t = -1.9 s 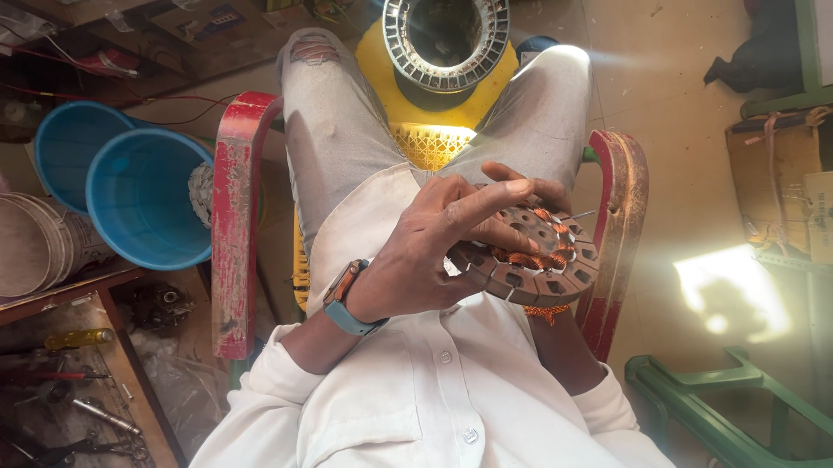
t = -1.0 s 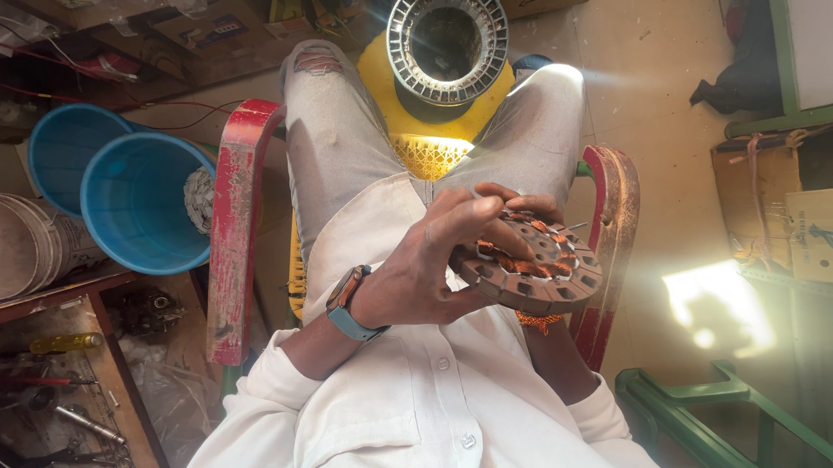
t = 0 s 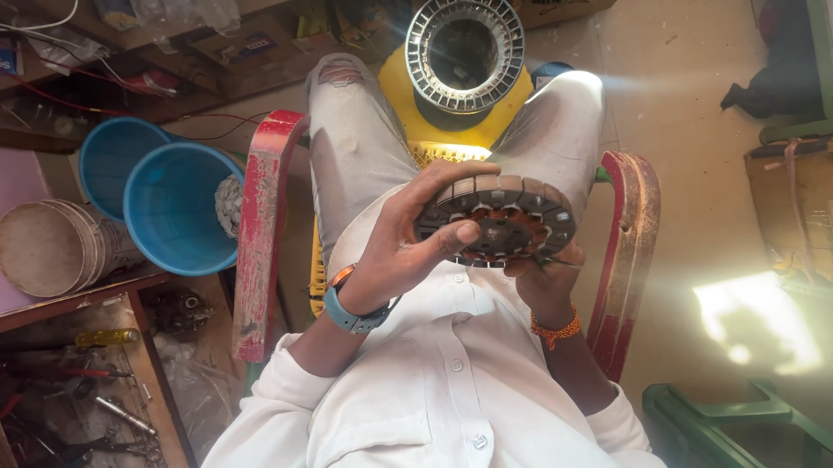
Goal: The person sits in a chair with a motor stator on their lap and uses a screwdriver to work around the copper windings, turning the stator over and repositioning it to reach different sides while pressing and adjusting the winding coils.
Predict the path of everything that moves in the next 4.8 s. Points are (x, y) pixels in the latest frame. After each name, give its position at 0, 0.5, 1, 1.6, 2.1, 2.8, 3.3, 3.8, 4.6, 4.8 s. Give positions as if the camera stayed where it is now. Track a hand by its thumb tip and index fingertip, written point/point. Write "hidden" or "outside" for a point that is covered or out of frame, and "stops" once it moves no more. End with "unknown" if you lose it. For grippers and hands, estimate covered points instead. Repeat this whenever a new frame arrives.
round motor stator with copper windings: (497, 224) (490, 232) (510, 242) (506, 250) (517, 248) (519, 243) (499, 231) (508, 237) (495, 244) (502, 235)
left hand: (479, 235)/(489, 181) (474, 254)/(473, 203) (491, 260)/(479, 225) (485, 271)/(506, 221) (502, 267)/(514, 231) (494, 267)/(523, 224) (481, 247)/(498, 202) (487, 248)/(499, 224) (478, 264)/(505, 223) (476, 253)/(504, 224)
right hand: (510, 268)/(514, 220) (498, 271)/(511, 223) (511, 244)/(527, 220) (514, 248)/(523, 223) (508, 239)/(514, 213) (530, 237)/(513, 208) (508, 228)/(516, 208) (516, 230)/(527, 207) (500, 239)/(521, 213) (501, 236)/(521, 213)

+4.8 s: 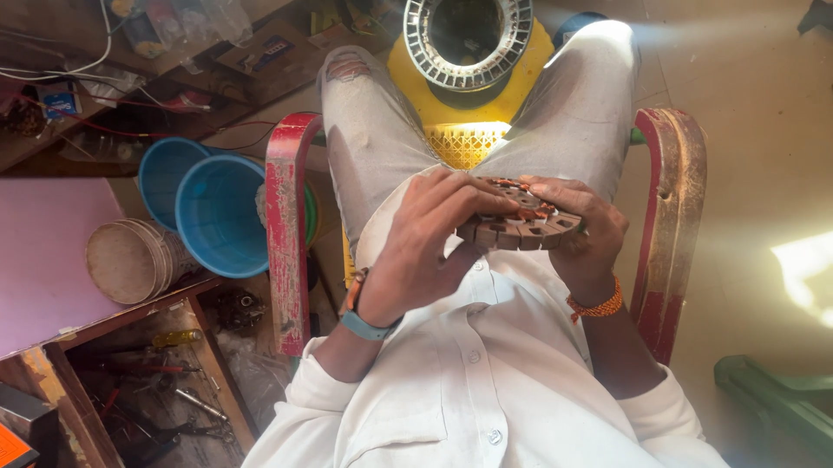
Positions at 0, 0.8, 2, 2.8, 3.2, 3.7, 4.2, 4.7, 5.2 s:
round motor stator with copper windings: (517, 218) (539, 237) (506, 204) (523, 205) (534, 206) (538, 206) (537, 213) (472, 159) (432, 161)
green-handled screwdriver: hidden hidden (583, 226) (615, 202) (636, 189) (645, 189) (648, 198) (583, 204) (480, 186)
left hand: (489, 240)/(512, 208) (524, 287)/(539, 221) (490, 225)/(483, 178) (447, 168)/(493, 144) (460, 176)/(501, 163) (464, 176)/(501, 161) (471, 178)/(504, 159) (417, 142)/(436, 124) (380, 156)/(391, 129)
right hand: (519, 218)/(538, 191) (533, 243)/(568, 205) (513, 221)/(538, 186) (573, 201)/(569, 158) (623, 167)/(581, 157) (631, 167)/(591, 162) (642, 175)/(591, 160) (608, 179)/(603, 140) (481, 201)/(494, 164)

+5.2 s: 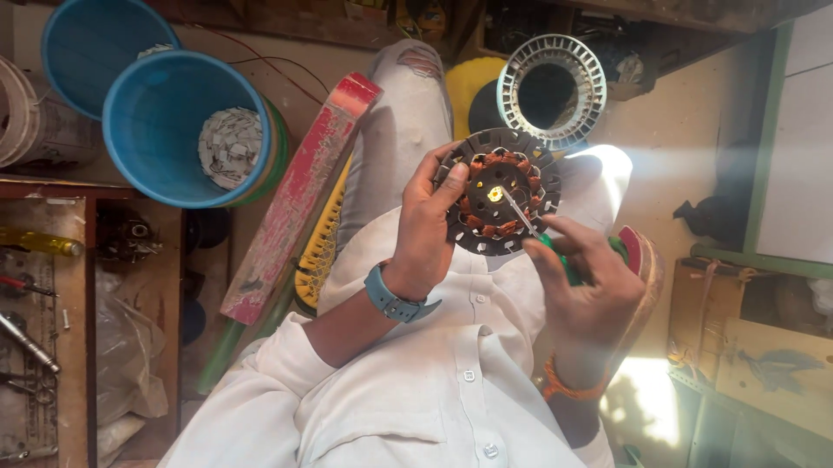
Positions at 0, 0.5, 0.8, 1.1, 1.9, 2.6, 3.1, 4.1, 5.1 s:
round motor stator with copper windings: (498, 192) (497, 190) (503, 194) (519, 218) (531, 237) (538, 252) (543, 238) (507, 199) (503, 202)
green-handled screwdriver: (536, 234) (522, 221) (622, 254) (603, 231) (592, 236) (615, 251) (622, 237) (509, 254) (645, 257)
left hand: (458, 165)/(470, 146) (458, 166)/(466, 143) (465, 169)/(475, 149) (474, 178)/(491, 162) (512, 187)/(521, 173) (479, 170)/(537, 193) (482, 163)/(525, 185) (435, 151)/(473, 159) (443, 141)/(478, 153)
right hand: (532, 247)/(558, 222) (510, 224)/(535, 213) (609, 239)/(620, 227) (668, 236)/(614, 205) (622, 258)/(583, 215) (617, 285)/(595, 235) (642, 260)/(610, 216) (503, 260)/(520, 242) (666, 265)/(635, 243)

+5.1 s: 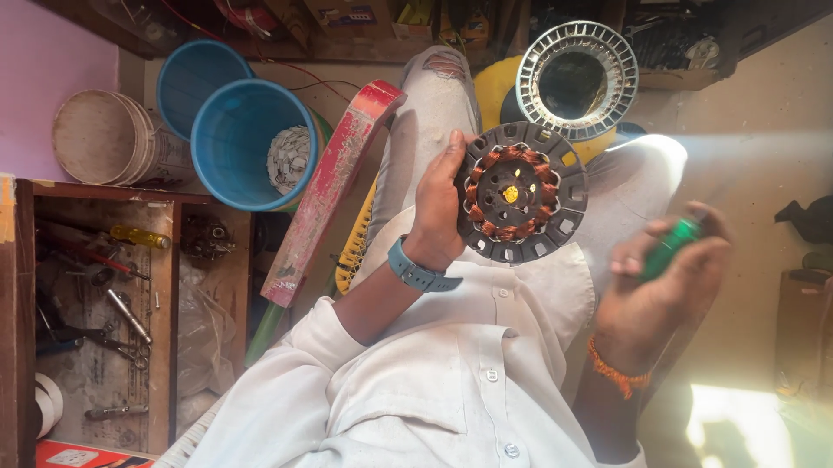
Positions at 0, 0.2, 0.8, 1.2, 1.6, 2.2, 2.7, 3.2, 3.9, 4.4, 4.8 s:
round motor stator with copper windings: (517, 192) (508, 188) (547, 229) (532, 264) (520, 265) (610, 258) (636, 264) (625, 271) (645, 233) (651, 240) (647, 267)
green-handled screwdriver: (672, 244) (597, 239) hidden hidden hidden hidden hidden hidden (587, 281) (593, 287) (610, 288)
left hand: (454, 134)/(489, 144) (468, 150)/(504, 158) (525, 146)/(544, 167) (561, 246)/(568, 243) (583, 270)/(597, 263) outside outside (503, 365)/(641, 389) (564, 365)/(759, 423) unknown
right hand: (694, 252)/(663, 231) (630, 235)/(598, 224) (676, 250)/(625, 158) (641, 206)/(611, 126) (600, 184)/(576, 106) (543, 183)/(517, 94) (627, 223)/(599, 140) (678, 250)/(644, 188) (707, 293)/(654, 211) (719, 304)/(668, 202) (684, 346)/(727, 226)

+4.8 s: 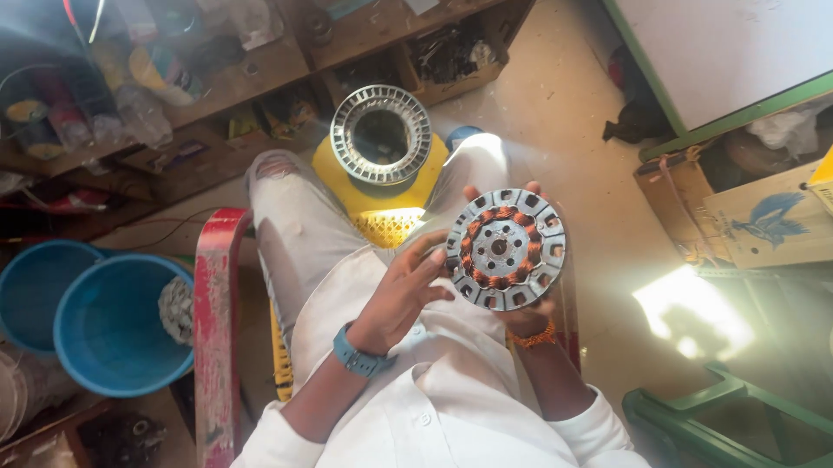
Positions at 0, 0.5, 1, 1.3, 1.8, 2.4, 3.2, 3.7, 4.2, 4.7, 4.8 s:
round motor stator with copper windings: (504, 250) (473, 262) (473, 258) (482, 280) (483, 275) (439, 261) (396, 264) (409, 274) (420, 276) (430, 285) (434, 286)
green-handled screwdriver: (491, 279) (506, 271) (520, 263) (550, 283) (575, 326) (563, 275) (469, 274) (471, 278) (462, 274) (473, 274) (474, 273)
left hand: (438, 254)/(453, 237) (432, 246)/(450, 237) (434, 245)/(456, 238) (447, 254)/(469, 248) (403, 251)/(477, 230) (386, 296)/(433, 212) (364, 294)/(375, 224) (393, 330)/(366, 218) (433, 349)/(366, 216) (458, 367)/(373, 222) (463, 369)/(376, 222)
right hand: (551, 299)/(534, 191) (501, 334)/(519, 192) (492, 285)/(503, 200) (523, 291)/(536, 233) (525, 280)/(540, 271) (561, 239)/(579, 222) (482, 277)/(478, 252) (476, 284)/(468, 264) (467, 279)/(459, 260) (475, 284)/(467, 260) (476, 281)/(469, 257)

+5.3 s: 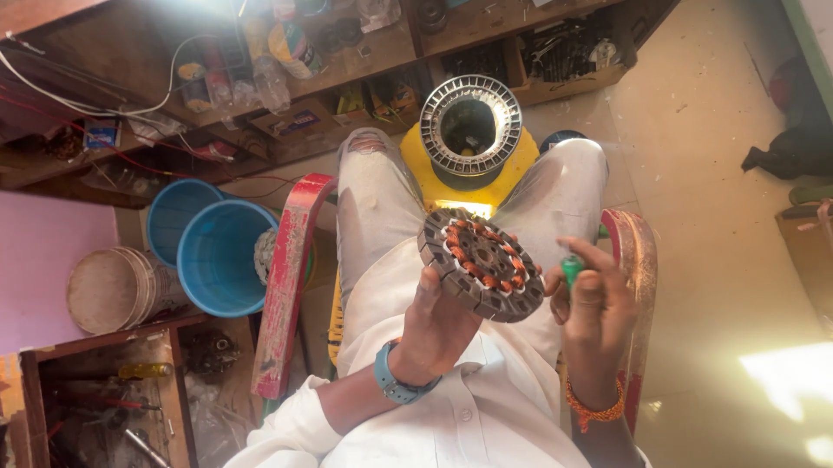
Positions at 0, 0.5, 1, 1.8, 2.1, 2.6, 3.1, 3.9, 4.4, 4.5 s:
round motor stator with copper windings: (480, 263) (476, 264) (490, 280) (494, 282) (490, 274) (483, 275) (480, 270) (500, 279) stops
green-handled screwdriver: (573, 268) (583, 252) (526, 268) (596, 252) (609, 249) (610, 248) (625, 245) (545, 273) (525, 250) (523, 249)
left hand: (422, 266)/(484, 232) (415, 265)/(473, 232) (443, 304)/(484, 242) (429, 274)/(499, 245) (419, 257)/(499, 239) (397, 241)/(517, 235) (397, 239)/(515, 237) (417, 242)/(531, 244) (417, 239)/(522, 234) (417, 239)/(521, 234)
right hand: (579, 267)/(565, 240) (600, 258)/(577, 231) (540, 287)/(540, 264) (594, 256)/(588, 242) (657, 255)/(619, 222) (639, 247)/(616, 228) (648, 255)/(620, 242) (567, 289)/(561, 265) (554, 266)/(528, 240) (552, 262)/(526, 238)

